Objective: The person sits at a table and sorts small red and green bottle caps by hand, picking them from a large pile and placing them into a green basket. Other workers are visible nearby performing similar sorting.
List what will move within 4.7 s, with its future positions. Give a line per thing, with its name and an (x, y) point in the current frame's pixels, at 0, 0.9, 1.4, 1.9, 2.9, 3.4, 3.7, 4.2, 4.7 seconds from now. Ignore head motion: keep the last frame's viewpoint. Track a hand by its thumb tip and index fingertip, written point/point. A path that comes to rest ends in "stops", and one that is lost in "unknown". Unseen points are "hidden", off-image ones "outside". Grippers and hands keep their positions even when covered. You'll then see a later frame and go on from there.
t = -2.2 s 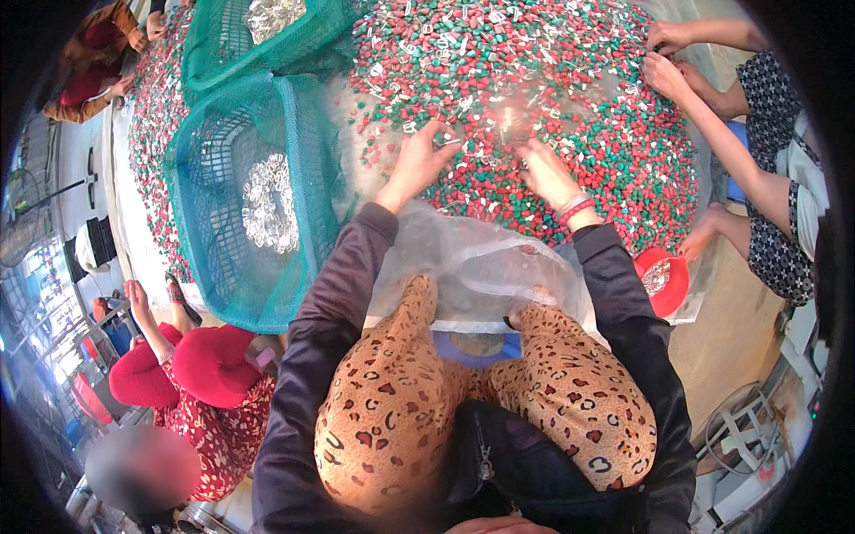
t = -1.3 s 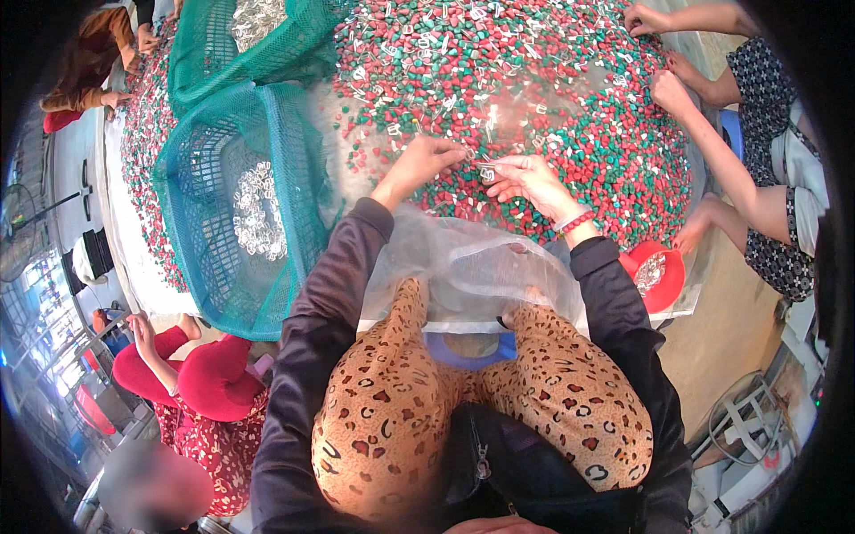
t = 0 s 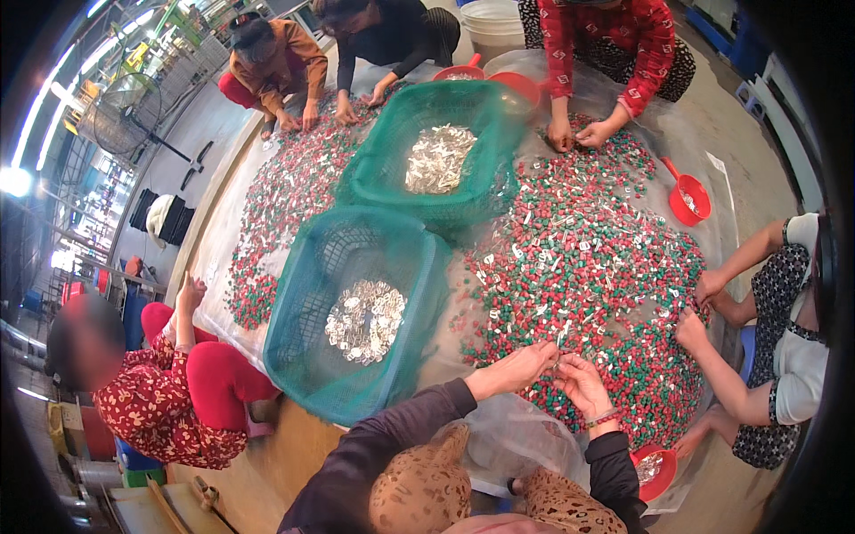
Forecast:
small silver metal buckles: (556, 360) (550, 351) (545, 352) (588, 351) hidden hidden hidden (569, 358) (556, 356)
left hand: (550, 365)/(548, 359) (543, 356)/(546, 353) (541, 348)/(545, 340) (523, 338)/(521, 352) (520, 347)/(515, 342) (495, 315)/(492, 313) (492, 316)/(487, 312) (530, 326)/(533, 336) (532, 343)/(522, 343)
right hand: (563, 365)/(561, 360) (558, 351)/(555, 350) (555, 355)/(550, 352) (592, 349)/(586, 345) (560, 362)/(560, 351) (550, 348)/(549, 354) (557, 344)/(549, 346) (574, 344)/(560, 340) (581, 332)/(549, 332)

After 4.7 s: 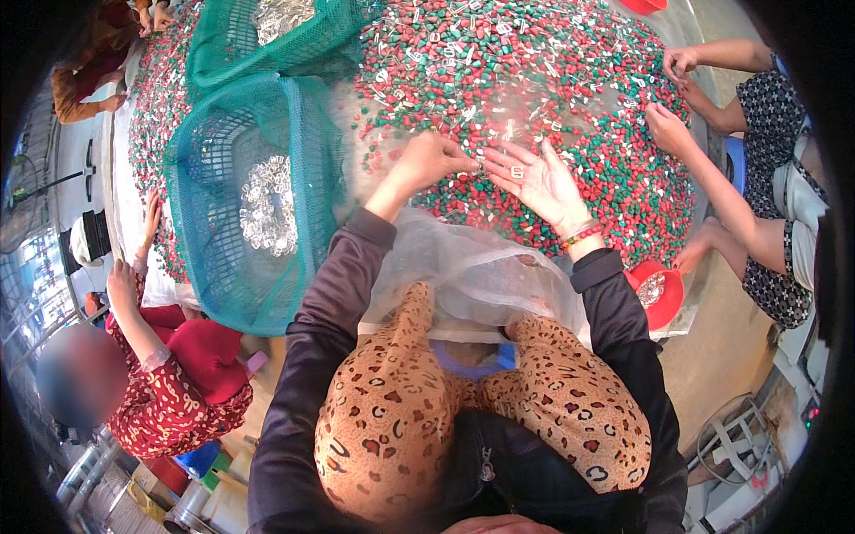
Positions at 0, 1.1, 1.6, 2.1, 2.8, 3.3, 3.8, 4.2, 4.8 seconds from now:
small silver metal buckles: (517, 172) hidden hidden (535, 177) (538, 179) (528, 192) (527, 193) (524, 197) (520, 205)
left hand: (476, 161)/(463, 163) (465, 131)/(462, 128) (454, 158)/(448, 151) (509, 159)/(505, 151) (521, 174)/(524, 161) (514, 184)/(518, 169) (495, 170)/(503, 151) (502, 177)/(505, 162) (514, 197)/(514, 181)
right hand: (545, 136)/(498, 141) (553, 146)/(555, 169) (521, 164)/(519, 143) (565, 143)/(516, 142) (577, 142)/(517, 136) (561, 145)/(497, 151) (561, 145)/(496, 156) (552, 150)/(492, 162) (549, 157)/(493, 169)

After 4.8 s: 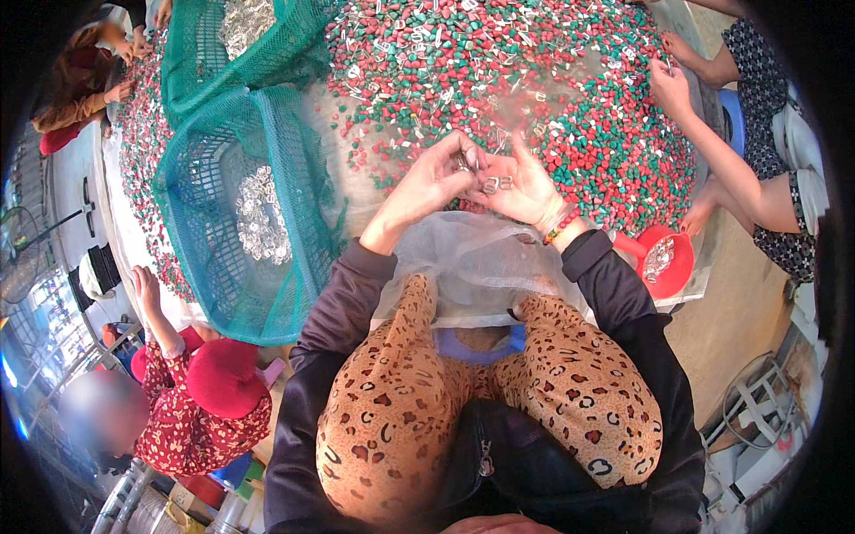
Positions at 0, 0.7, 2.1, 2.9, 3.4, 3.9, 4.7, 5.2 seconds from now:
small silver metal buckles: (496, 184) (231, 216) hidden hidden hidden hidden hidden hidden
small silver metal clips: hidden hidden hidden hidden hidden (444, 147) (204, 212) (382, 161)
left hand: (483, 179)/(482, 161) (206, 224)/(220, 212) (218, 228)/(207, 217) (476, 131)/(482, 131) (478, 163)/(473, 156) (445, 148)/(452, 141) (191, 207)/(209, 193) (398, 168)/(391, 142)
right hand: (519, 129)/(460, 152) (541, 133)/(542, 122) (540, 132)/(542, 124) (512, 151)/(509, 137) (511, 170)/(512, 163) (515, 163)/(515, 158) (492, 142)/(493, 132) (424, 147)/(429, 151)

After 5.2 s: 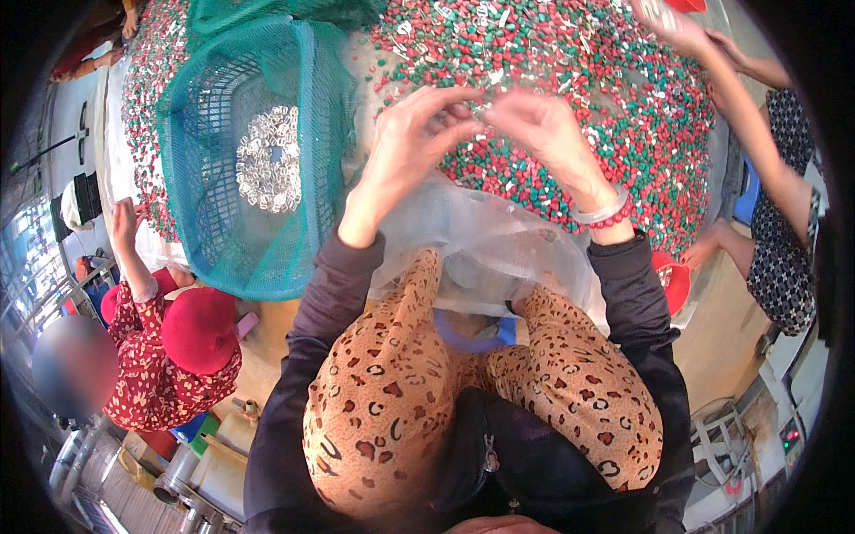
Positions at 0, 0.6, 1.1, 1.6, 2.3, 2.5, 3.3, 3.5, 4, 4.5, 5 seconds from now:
left hand: (463, 129)/(462, 101) (263, 166)/(247, 146) (463, 175)/(465, 165) (501, 141)/(509, 123) (486, 161)/(497, 142) (476, 142)/(478, 132) (477, 121)/(481, 104) (482, 126)/(484, 113) (493, 100)/(486, 101) (512, 110)/(483, 108) (532, 117)/(523, 106)
right hand: (493, 116)/(492, 122) (589, 149)/(548, 142) (558, 137)/(561, 130) (577, 160)/(573, 164) (683, 260)/(683, 251) (684, 282)/(692, 278) (543, 161)/(543, 146) (547, 160)/(548, 145) (537, 161)/(537, 152) (570, 153)/(562, 149) (576, 129)/(578, 121)

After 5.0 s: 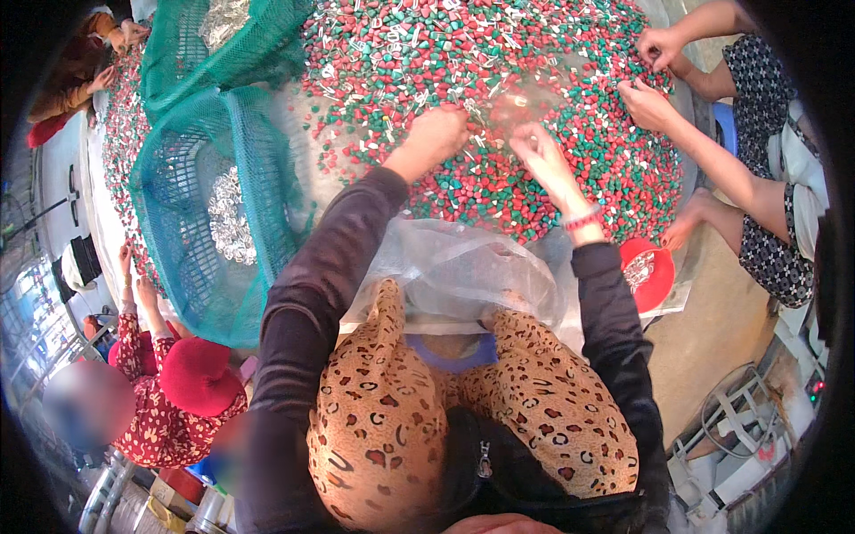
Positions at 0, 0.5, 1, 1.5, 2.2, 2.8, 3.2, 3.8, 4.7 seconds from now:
handful of silver metal buckles: hidden hidden (417, 152) hidden hidden hidden hidden hidden (374, 153)
left hand: (468, 136)/(458, 127) (460, 151)/(463, 143) (416, 137)/(430, 139) (461, 159)/(451, 157) (405, 124)/(406, 134) (406, 145)/(399, 142) (386, 122)/(386, 129) (389, 130)/(372, 130) (390, 129)/(394, 141)
right hand: (511, 140)/(514, 130) (486, 141)/(493, 138) (567, 164)/(560, 171) (501, 152)/(491, 148) (499, 145)/(500, 146) (525, 144)/(520, 149) (480, 118)/(476, 103) (504, 130)/(489, 138) (503, 160)/(502, 150)

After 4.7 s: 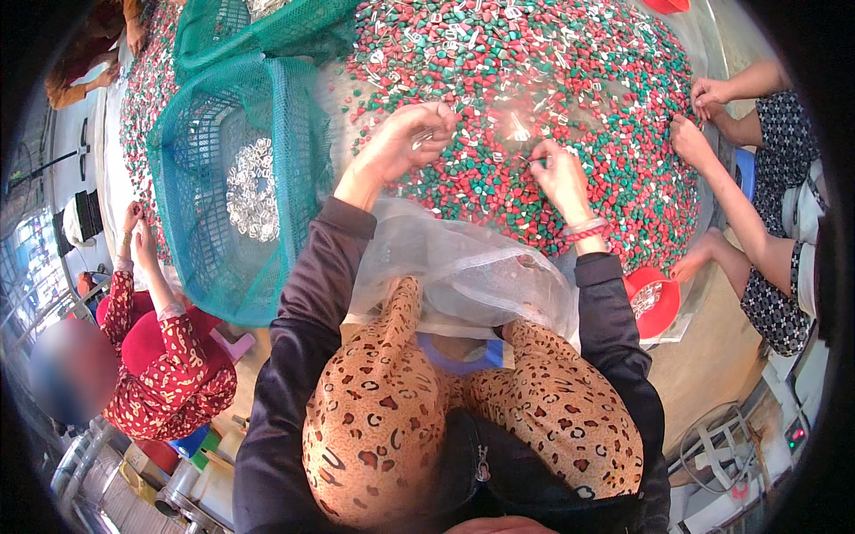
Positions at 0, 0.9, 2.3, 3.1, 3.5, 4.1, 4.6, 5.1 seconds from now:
handful of silver metal buckles: (422, 138) hidden hidden (538, 153) hidden hidden hidden hidden
left hand: (442, 117)/(443, 129) (507, 128)/(515, 119) (488, 145)/(491, 140) (524, 114)/(551, 129) (438, 43)/(476, 42) (453, 42)/(458, 37) (512, 121)/(513, 116) (485, 121)/(491, 114)
right hand: (535, 167)/(535, 157) (532, 158)/(535, 157) (571, 141)/(565, 138) (602, 151)/(577, 128) (598, 148)/(606, 98) (639, 122)/(623, 129) (557, 110)/(563, 106) (587, 151)/(577, 145)

